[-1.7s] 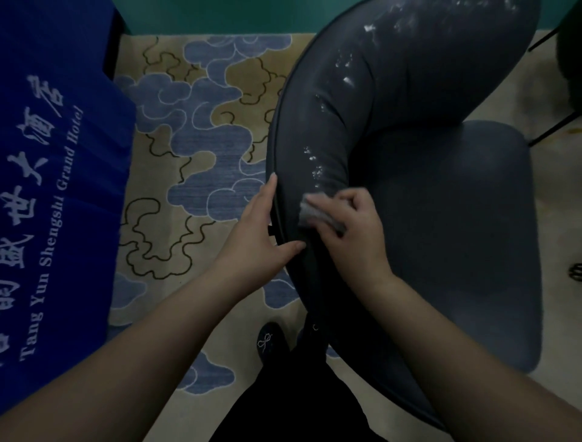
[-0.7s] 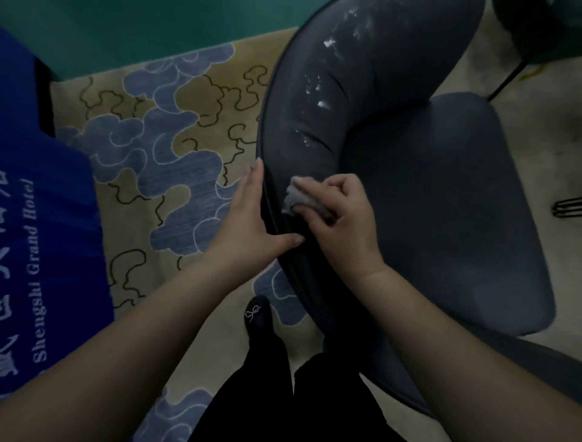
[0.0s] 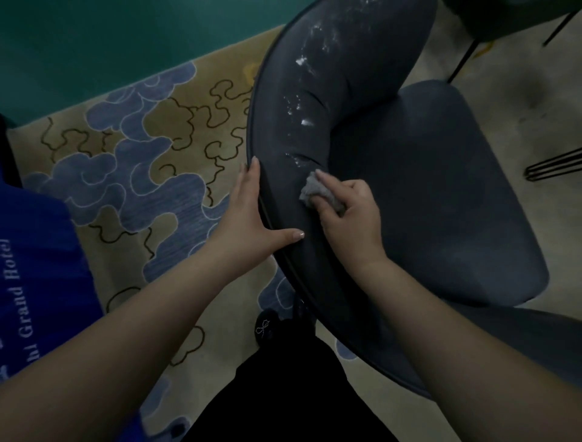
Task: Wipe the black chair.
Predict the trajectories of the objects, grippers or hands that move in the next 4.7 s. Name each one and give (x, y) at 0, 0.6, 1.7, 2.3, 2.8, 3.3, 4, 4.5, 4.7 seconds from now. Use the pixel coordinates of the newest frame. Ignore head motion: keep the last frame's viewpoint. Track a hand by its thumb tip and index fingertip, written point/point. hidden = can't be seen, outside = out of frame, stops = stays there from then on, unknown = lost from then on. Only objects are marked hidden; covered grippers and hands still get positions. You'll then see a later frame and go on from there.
small grey cleaning cloth: (317, 191) (303, 161) (296, 148) (285, 102) (300, 74) (297, 67) (308, 33) (297, 28) outside
left hand: (304, 233)/(251, 155) (300, 193)/(255, 129) (289, 175)/(253, 111) (293, 156)/(258, 88) (284, 129)/(267, 60) (282, 108)/(272, 36) (289, 86)/(277, 21) (293, 74)/(292, 11) (295, 68)/(296, 6)
right hand: (314, 197)/(317, 168) (303, 164)/(303, 138) (296, 158)/(289, 133) (285, 104)/(286, 79) (298, 74)/(304, 54) (291, 71)/(298, 47) (304, 40)/(311, 16) (293, 34)/(297, 13) outside

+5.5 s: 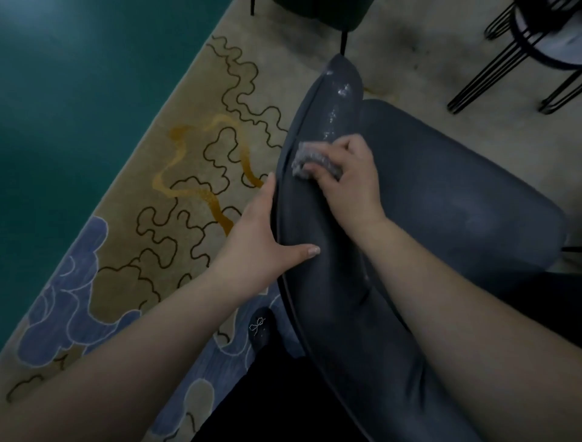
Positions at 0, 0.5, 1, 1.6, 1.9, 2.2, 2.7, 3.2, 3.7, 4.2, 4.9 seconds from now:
small grey cleaning cloth: (311, 159) (320, 120) (311, 99) (319, 103) (341, 61) (322, 81) (327, 70) (333, 53) (354, 58) (351, 92) (359, 225)
left hand: (320, 249)/(270, 168) (323, 218)/(277, 140) (328, 194)/(277, 125) (340, 159)/(300, 97) (346, 147)/(298, 92) (345, 144)/(302, 93) (344, 145)/(299, 92) (345, 145)/(297, 93) (338, 136)/(305, 88) (322, 134)/(303, 89) (327, 191)/(324, 144)
right hand: (308, 164)/(306, 142) (316, 126)/(315, 105) (307, 102)/(303, 83) (319, 107)/(318, 84) (336, 63)/(336, 45) (319, 81)/(316, 60) (322, 66)/(319, 54) (325, 50)/(321, 43) (351, 57)/(353, 46) (347, 96)/(352, 75) (351, 232)/(356, 205)

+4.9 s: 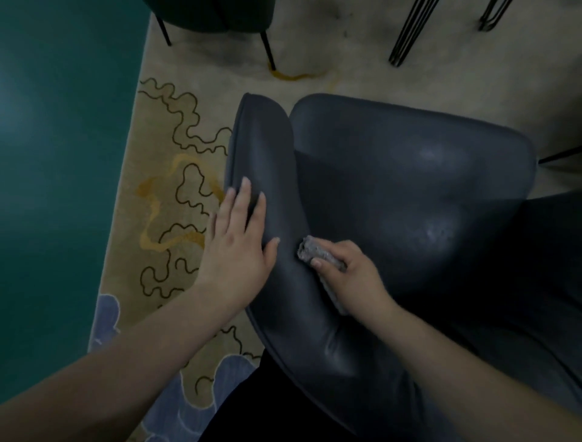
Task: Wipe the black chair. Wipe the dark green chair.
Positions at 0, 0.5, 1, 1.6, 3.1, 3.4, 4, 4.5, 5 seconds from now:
small grey cleaning cloth: (316, 254) (343, 283) (300, 201) (128, 74) outside outside outside outside outside
left hand: (275, 237)/(258, 192) (278, 254)/(266, 209) (197, 217)/(193, 169) (1, 129)/(5, 90) outside outside outside outside outside
right hand: (312, 263)/(308, 237) (335, 287)/(331, 270) (289, 202)/(294, 189) (107, 61)/(136, 61) outside outside outside outside outside

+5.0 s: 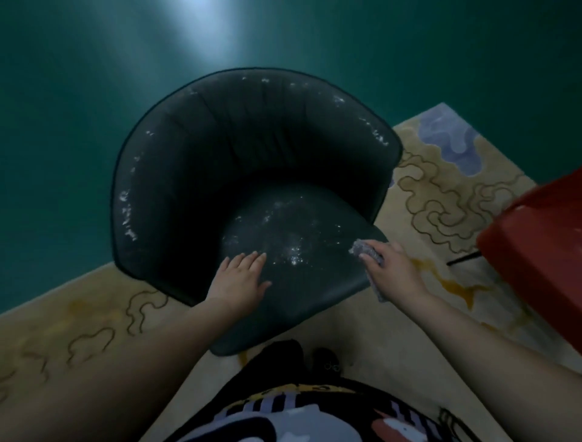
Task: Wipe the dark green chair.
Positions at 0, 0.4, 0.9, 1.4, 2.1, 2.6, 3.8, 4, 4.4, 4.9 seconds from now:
small grey cleaning cloth: (366, 251) (320, 220) (274, 204) (249, 195) (230, 227) (231, 233) (224, 261) (228, 240) (233, 260) (239, 251)
left hand: (270, 276)/(264, 247) (240, 257)/(231, 232) (222, 240)/(211, 226) (219, 239)/(208, 229) (222, 250)/(207, 242) (219, 261)/(203, 250) (224, 285)/(207, 273) (229, 290)/(209, 279) (233, 290)/(214, 279) (238, 288)/(218, 276)
right hand: (361, 252)/(364, 239) (315, 221)/(315, 211) (272, 204)/(272, 195) (248, 196)/(249, 187) (236, 229)/(227, 220) (239, 233)/(226, 228) (233, 261)/(218, 258) (236, 238)/(222, 234) (240, 259)/(227, 256) (245, 252)/(234, 247)

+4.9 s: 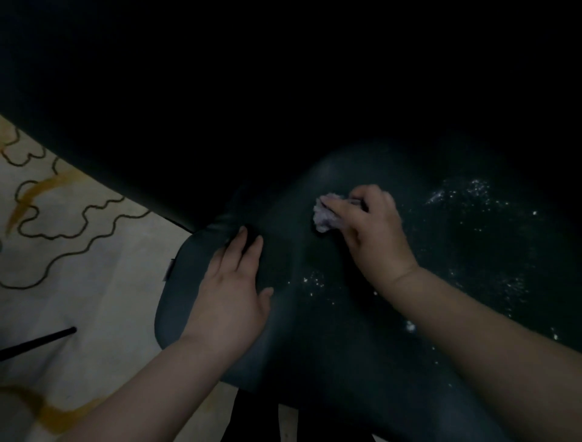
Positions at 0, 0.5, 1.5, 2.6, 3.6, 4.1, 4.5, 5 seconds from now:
small grey cleaning cloth: (330, 212) (301, 237) (355, 283) (449, 204) (456, 186) (501, 194) (502, 221) (510, 237)
left hand: (274, 280)/(258, 226) (279, 311)/(264, 229) (308, 300)/(298, 221) (366, 247)/(360, 169) (426, 215)/(430, 139) (443, 228)/(451, 153) (453, 244)/(464, 169) (440, 258)/(457, 186)
right hand: (339, 222)/(327, 198) (298, 254)/(295, 225) (352, 300)/(343, 281) (436, 214)/(439, 195) (448, 200)/(452, 172) (492, 205)/(502, 177) (489, 233)/(500, 205) (498, 248)/(512, 219)

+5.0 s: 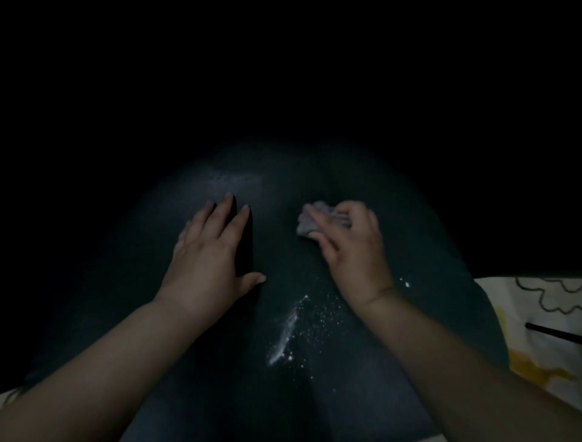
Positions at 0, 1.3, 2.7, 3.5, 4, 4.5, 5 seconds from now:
small grey cleaning cloth: (318, 220) (278, 292) (288, 309) (285, 330) (361, 320) (422, 302) (421, 281)
left hand: (266, 276)/(245, 200) (194, 337)/(189, 273) (191, 348)/(193, 291) (189, 352)/(193, 294) (226, 359)/(225, 298) (280, 331)/(280, 271) (301, 313)/(301, 256)
right hand: (317, 233)/(308, 204) (279, 305)/(278, 278) (278, 321)/(282, 302) (289, 346)/(281, 324) (362, 340)/(356, 311) (417, 314)/(427, 292) (417, 296)/(424, 270)

